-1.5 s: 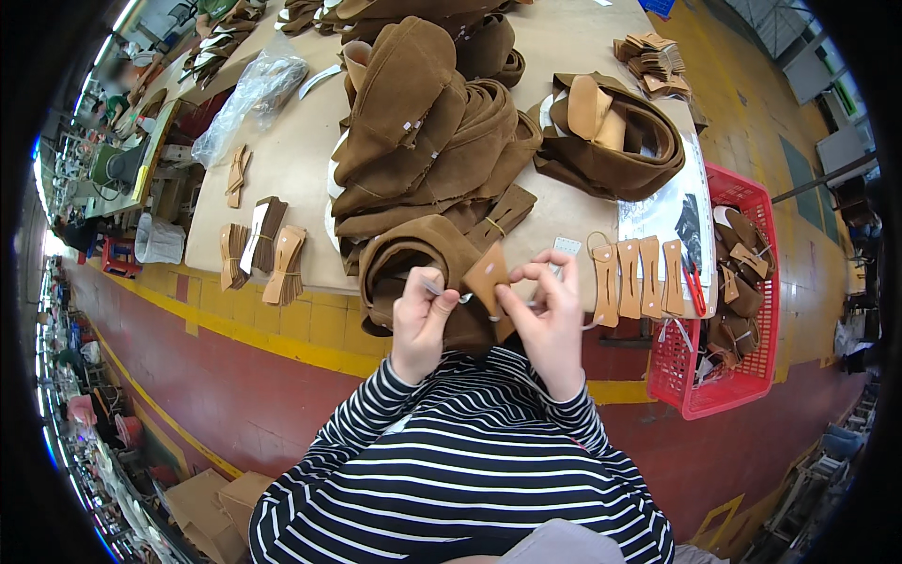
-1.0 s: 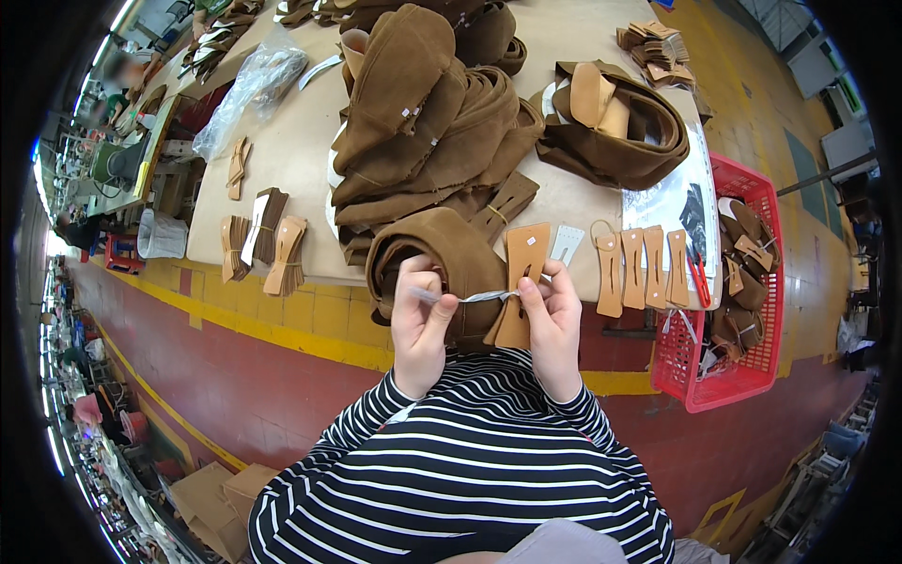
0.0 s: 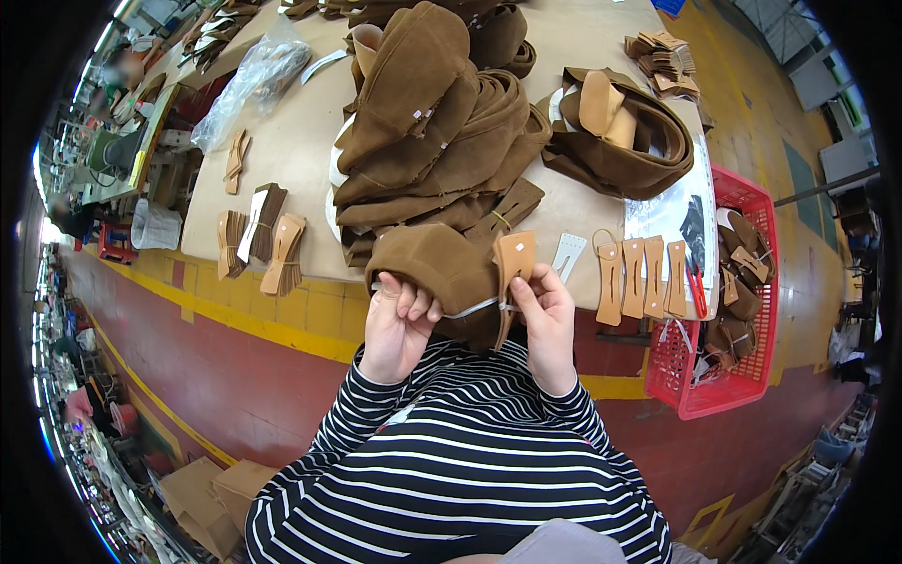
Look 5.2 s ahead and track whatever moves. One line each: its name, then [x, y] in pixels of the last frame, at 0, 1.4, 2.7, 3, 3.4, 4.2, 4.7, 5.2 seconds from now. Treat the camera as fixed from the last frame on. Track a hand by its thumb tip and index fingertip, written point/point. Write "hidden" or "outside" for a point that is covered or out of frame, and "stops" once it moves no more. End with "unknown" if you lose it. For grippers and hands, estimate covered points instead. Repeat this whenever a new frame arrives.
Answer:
rolled bundle of brown suede pieces: [437, 278] [407, 284] [426, 261] [420, 262] [414, 262] stops
stack of tan leather tabs: [513, 282] [443, 306] [481, 254] [484, 246] [491, 236] [488, 237] stops
thin white tying strip: [475, 307] [461, 314] [456, 281] [443, 284] [438, 257] [452, 269] [468, 276] [456, 287]
left hand: [373, 274]/[407, 302] [433, 320]/[427, 291] [444, 283]/[449, 290] [424, 289]/[429, 272] [439, 306]/[438, 298] [441, 282]/[439, 268] [452, 296]/[458, 290] [445, 282]/[444, 273]
right hand: [516, 279]/[511, 271] [415, 286]/[406, 268] [464, 293]/[461, 279] [462, 278]/[461, 271] [460, 275]/[464, 269] [464, 282]/[462, 273] stops

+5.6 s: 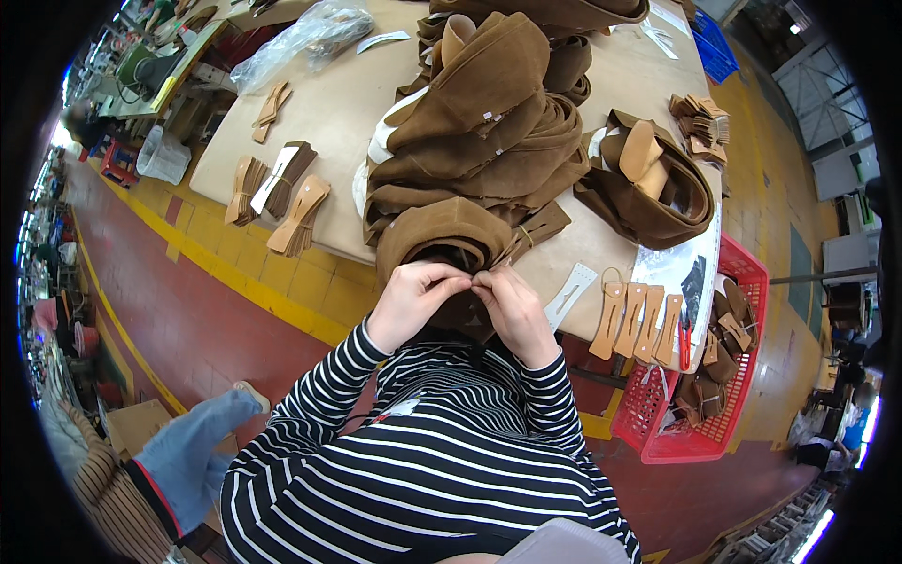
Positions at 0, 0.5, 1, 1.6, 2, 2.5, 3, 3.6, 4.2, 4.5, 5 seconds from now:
rolled bundle of brown suede pieces: [444, 254] [440, 254] [437, 255] [442, 262] [435, 258] [434, 266] [434, 266] [434, 265] [429, 263] [386, 238] [669, 274]
stack of tan leather tabs: [505, 252] [499, 256] [491, 258] [501, 271] [495, 271] [487, 271] [489, 273] [488, 275] [473, 288] [424, 264] hidden
thin white tying strip: [472, 283] [468, 291] [478, 299] [483, 288] [456, 280] [438, 286] [460, 294] [464, 299] [469, 310] [432, 293] hidden
left hand: [461, 284]/[465, 278] [461, 286]/[471, 293] [463, 289]/[469, 285] [447, 285]/[450, 284] [457, 304]/[464, 291] [446, 296]/[454, 292] [456, 302]/[460, 293] [453, 299]/[461, 297] [441, 303]/[433, 278] [398, 276]/[413, 254] [411, 367]/[429, 345]
right hand: [478, 289]/[480, 279] [471, 297]/[474, 283] [497, 308]/[494, 328] [549, 304]/[537, 325] [458, 296]/[455, 279] [479, 299]/[466, 285] [475, 299]/[471, 285] [470, 311]/[472, 300] [497, 300]/[518, 276] [423, 306]/[456, 232] [777, 360]/[773, 333]

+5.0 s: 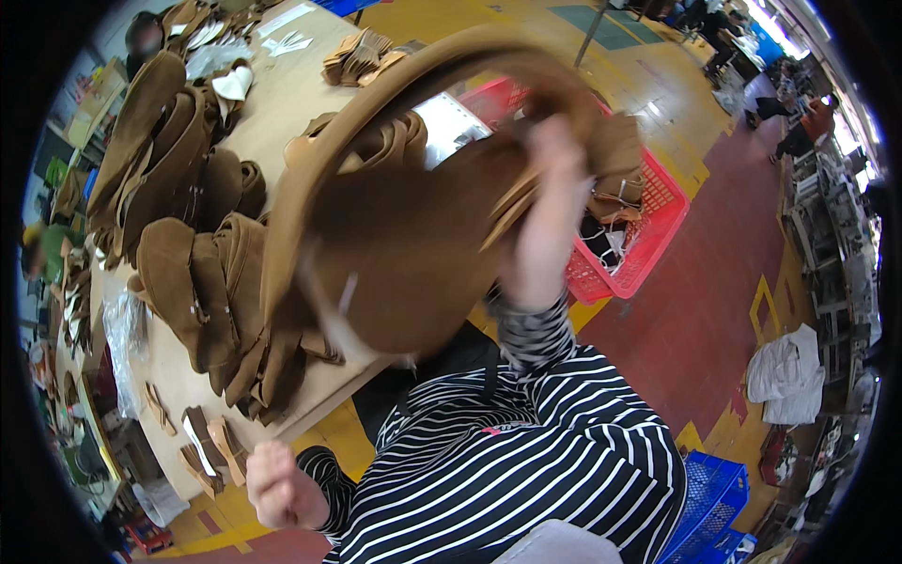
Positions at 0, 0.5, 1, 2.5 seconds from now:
rolled bundle of brown suede pieces: [416, 204] [545, 126] stops
left hand: [298, 491]/[279, 475] [281, 398]/[272, 379] [251, 368]/[245, 352] [379, 332]/[379, 320]
right hand: [530, 145]/[507, 129] [642, 132]/[660, 130] [578, 165]/[577, 141] [510, 243]/[511, 221]

